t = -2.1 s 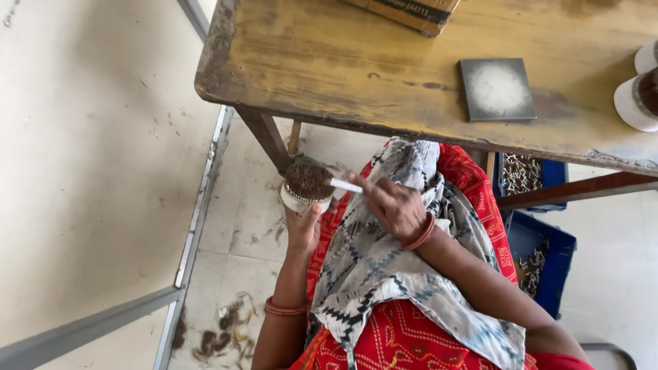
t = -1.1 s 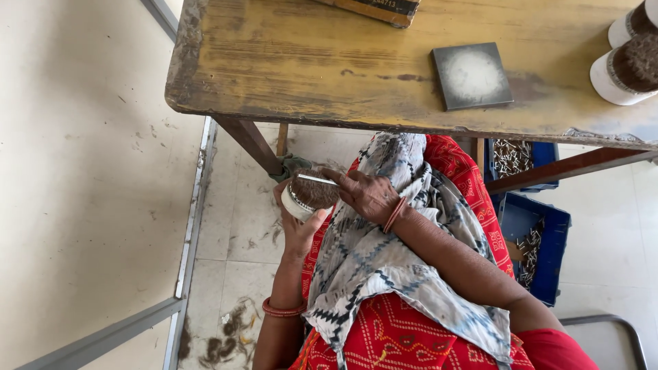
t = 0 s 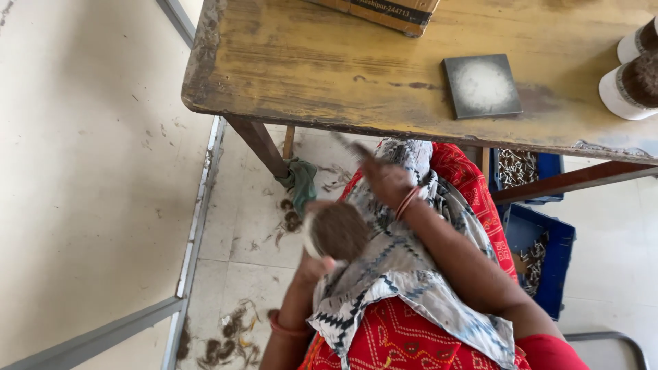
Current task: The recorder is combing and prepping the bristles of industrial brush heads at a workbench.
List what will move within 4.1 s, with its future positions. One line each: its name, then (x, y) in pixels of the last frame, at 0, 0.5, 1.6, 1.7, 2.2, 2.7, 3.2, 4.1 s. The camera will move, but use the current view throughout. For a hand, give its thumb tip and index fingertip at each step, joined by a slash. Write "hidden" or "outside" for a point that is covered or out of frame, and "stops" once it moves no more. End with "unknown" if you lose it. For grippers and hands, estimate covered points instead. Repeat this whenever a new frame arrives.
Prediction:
round white brush head with brown bristles: (335, 231) (299, 197) (300, 196) (302, 199) (307, 202) (303, 209) (304, 207) (289, 199)
small metal comb: (352, 146) (333, 210) (344, 185) (334, 212) (324, 196) (341, 165) (323, 216) (326, 206)
left hand: (337, 251)/(331, 202) (305, 223)/(280, 182) (308, 217)/(286, 182) (306, 219)/(285, 181) (314, 217)/(295, 185) (296, 225)/(301, 194) (309, 227)/(296, 187) (294, 219)/(279, 188)
right hand: (368, 172)/(361, 155) (356, 204)/(338, 182) (359, 194)/(351, 170) (352, 208)/(340, 188) (340, 201)/(331, 179) (352, 188)/(351, 188) (346, 207)/(333, 189) (343, 211)/(334, 196)

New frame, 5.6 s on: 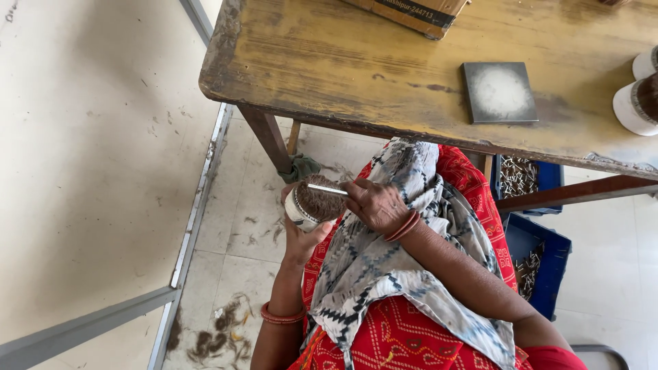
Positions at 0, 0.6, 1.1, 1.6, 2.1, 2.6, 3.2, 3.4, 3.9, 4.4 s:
round white brush head with brown bristles: (314, 202) (300, 196) (318, 206) (305, 195) (315, 200) (313, 204) (311, 206) (311, 203) (317, 205) (383, 210)
small metal comb: (329, 189) (339, 209) (330, 192) (341, 217) (333, 201) (327, 187) (331, 218) (332, 207) (331, 187) (419, 178)
left hand: (330, 222)/(304, 183) (311, 220)/(296, 180) (330, 228)/(313, 185) (315, 217)/(291, 172) (324, 221)/(304, 181) (316, 223)/(297, 184) (313, 224)/(305, 180) (319, 224)/(302, 181) (321, 226)/(307, 182) (390, 250)/(369, 179)
right hand: (345, 200)/(344, 185) (358, 208)/(352, 194) (350, 198)/(350, 185) (356, 210)/(357, 200) (348, 204)/(350, 189) (343, 204)/(344, 196) (354, 209)/(355, 201) (349, 206)/(352, 197) (346, 200)/(350, 189) (426, 200)/(435, 205)

